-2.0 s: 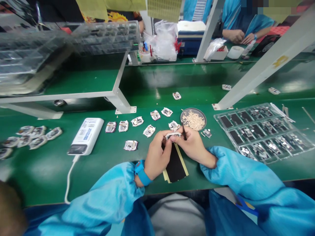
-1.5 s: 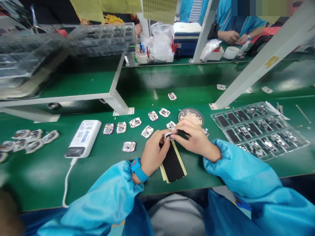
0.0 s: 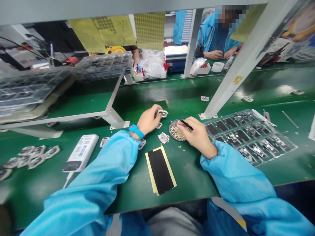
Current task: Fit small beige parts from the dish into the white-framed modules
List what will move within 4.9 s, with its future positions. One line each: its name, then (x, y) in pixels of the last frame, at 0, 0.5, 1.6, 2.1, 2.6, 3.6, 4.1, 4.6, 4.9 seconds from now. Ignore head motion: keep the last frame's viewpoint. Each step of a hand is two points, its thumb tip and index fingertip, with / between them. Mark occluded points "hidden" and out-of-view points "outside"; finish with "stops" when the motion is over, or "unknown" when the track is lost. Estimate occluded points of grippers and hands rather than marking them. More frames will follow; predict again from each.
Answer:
black tweezers: (187, 125) (186, 127) (189, 122) (180, 139) (163, 140) (165, 141) (168, 144) (166, 147) (166, 152)
white-framed module: (140, 112) (132, 116) stops
white-framed module: (163, 113) (172, 126) (153, 110) (144, 140) (134, 152) (139, 153) stops
left hand: (160, 115)/(163, 111) (174, 129)/(174, 126) (156, 113)/(153, 107) (157, 145)/(152, 130) (146, 149)/(147, 146) (149, 151)/(151, 147) (151, 149)/(151, 146) stops
right hand: (180, 126)/(179, 124) (178, 128)/(178, 126) (182, 125)/(183, 125) (174, 136)/(175, 141) (156, 145)/(159, 143) (156, 145)/(159, 143) (159, 148)/(159, 146) (157, 150)/(156, 148) (157, 153)/(152, 151)

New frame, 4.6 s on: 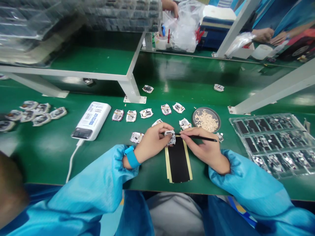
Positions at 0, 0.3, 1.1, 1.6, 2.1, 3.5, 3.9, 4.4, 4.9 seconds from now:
black tweezers: (198, 137) (197, 142) (199, 141) (201, 147) (206, 145) (220, 136) (204, 131) (196, 130) (196, 129)
white-framed module: (170, 137) (171, 136) (171, 136) (173, 135) (172, 135) (178, 148) (180, 138) (184, 133) (184, 134)
small circuit board: (220, 137) (220, 137) (220, 137) (220, 137) (220, 137) (207, 141) (186, 136) (178, 132) (179, 133)
left hand: (174, 135)/(173, 131) (175, 134)/(174, 130) (175, 134)/(174, 129) (175, 129)/(177, 125) (174, 129)/(176, 124) (182, 138)/(176, 136) (174, 127)/(176, 128) (179, 141)/(181, 125) (181, 141)/(180, 125)
right hand: (184, 138)/(184, 135) (183, 141)/(181, 138) (185, 141)/(184, 137) (187, 144)/(186, 141) (189, 145)/(192, 142) (211, 139)/(208, 134) (188, 138)/(190, 137) (183, 136)/(184, 142) (184, 135)/(185, 142)

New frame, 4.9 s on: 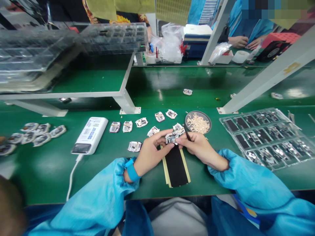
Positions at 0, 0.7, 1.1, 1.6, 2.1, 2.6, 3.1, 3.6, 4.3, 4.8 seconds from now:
black tweezers: (187, 132) (188, 135) (187, 134) (185, 133) (186, 138) (185, 142) (211, 116) (205, 123) (182, 131) (193, 131)
white-framed module: (171, 138) (173, 139) (175, 138) (172, 138) (173, 141) (172, 140) (161, 95) (138, 96) stops
white-framed module: (188, 92) (188, 92) (188, 92) (188, 92) (188, 92) (188, 92) (188, 92) (173, 115) (156, 143) (160, 144)
left hand: (174, 145)/(173, 130) (175, 145)/(174, 133) (176, 143)/(177, 134) (175, 141)/(177, 135) (174, 143)/(178, 136) (172, 142)/(178, 135) (162, 94)/(160, 92) unknown
right hand: (177, 139)/(179, 145) (175, 141)/(177, 136) (173, 140)/(176, 140) (172, 138)/(177, 140) (178, 141)/(178, 138) (179, 144)/(175, 141) (205, 116)/(202, 116) (195, 131)/(193, 130) (171, 137)/(174, 136) (179, 136)/(180, 136)

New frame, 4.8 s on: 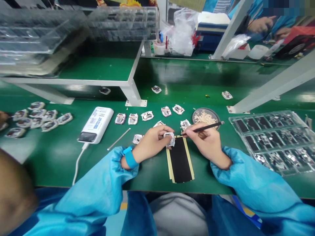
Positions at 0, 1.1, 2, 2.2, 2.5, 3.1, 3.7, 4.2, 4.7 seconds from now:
black tweezers: (203, 128) (203, 138) (205, 146) (203, 146) (210, 125) (283, 137) (272, 136) (207, 132) (192, 130)
white-framed module: (169, 138) (173, 137) (173, 137) (172, 136) (188, 133) (188, 147) (176, 141) (173, 136) (178, 134)
small circuit board: hidden hidden hidden hidden hidden hidden (263, 143) (190, 139) (178, 134)
left hand: (174, 136)/(174, 133) (176, 134)/(177, 129) (174, 131)/(177, 127) (174, 130)/(176, 127) (180, 136)/(177, 131) (184, 146)/(184, 138) (178, 142)/(181, 134) (172, 131)/(177, 128) (179, 144)/(182, 125)
right hand: (187, 132)/(188, 132) (185, 139)/(185, 136) (187, 147)/(184, 143) (187, 147)/(184, 144) (199, 126)/(197, 126) (271, 135)/(270, 136) (265, 142)/(271, 139) (194, 137)/(198, 137) (182, 135)/(184, 140)

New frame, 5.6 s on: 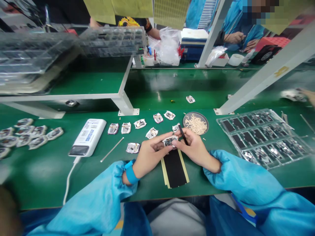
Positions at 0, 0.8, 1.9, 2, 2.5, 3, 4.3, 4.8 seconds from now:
black tweezers: (183, 135) (180, 130) (202, 118) (205, 117) (206, 121) (181, 132) (187, 129) (187, 137)
white-framed module: (170, 140) (171, 136) (160, 107) (160, 99) (137, 98) stops
white-framed module: (190, 99) (190, 99) (190, 99) (190, 99) (192, 101) (152, 145) (154, 146) (156, 145)
left hand: (173, 147)/(173, 133) (171, 141)/(174, 134) (158, 109)/(159, 104) (158, 100)/(158, 97) (187, 105)/(180, 101) (165, 139)/(162, 137) (163, 144)/(162, 141) (166, 142)/(164, 139)
right hand: (172, 143)/(176, 136) (167, 139)/(172, 138) (199, 120)/(197, 120) (201, 118)/(200, 118) (195, 126)/(192, 127) (171, 138)/(173, 137) (176, 133)/(177, 133) (174, 140)/(174, 138)

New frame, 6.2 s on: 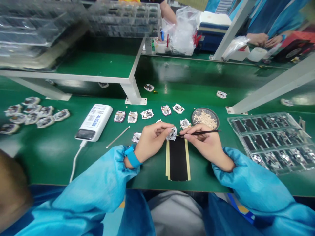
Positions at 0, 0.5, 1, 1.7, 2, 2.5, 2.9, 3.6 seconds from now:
black tweezers: (199, 133) (236, 127) (282, 164) (267, 154) (275, 150) (209, 125) (197, 129) (196, 128)
white-framed module: (171, 133) (172, 132) (173, 136) (173, 138) (176, 142) (174, 140) (177, 132) (178, 132)
small circuit board: hidden hidden (262, 162) (249, 155) (253, 153) (187, 134) (178, 132) (178, 132)
left hand: (174, 129)/(175, 127) (177, 131)/(173, 122) (181, 138)/(176, 127) (182, 138)/(176, 130) (184, 140)/(179, 136) (181, 133)/(177, 135) (176, 136)/(179, 125) (180, 139)/(179, 124)
right hand: (187, 136)/(190, 134) (232, 125)/(221, 124) (267, 162)/(267, 158) (250, 157)/(261, 161) (251, 151)/(255, 152) (192, 133)/(192, 129) (184, 135)/(184, 139) (184, 132)/(185, 139)

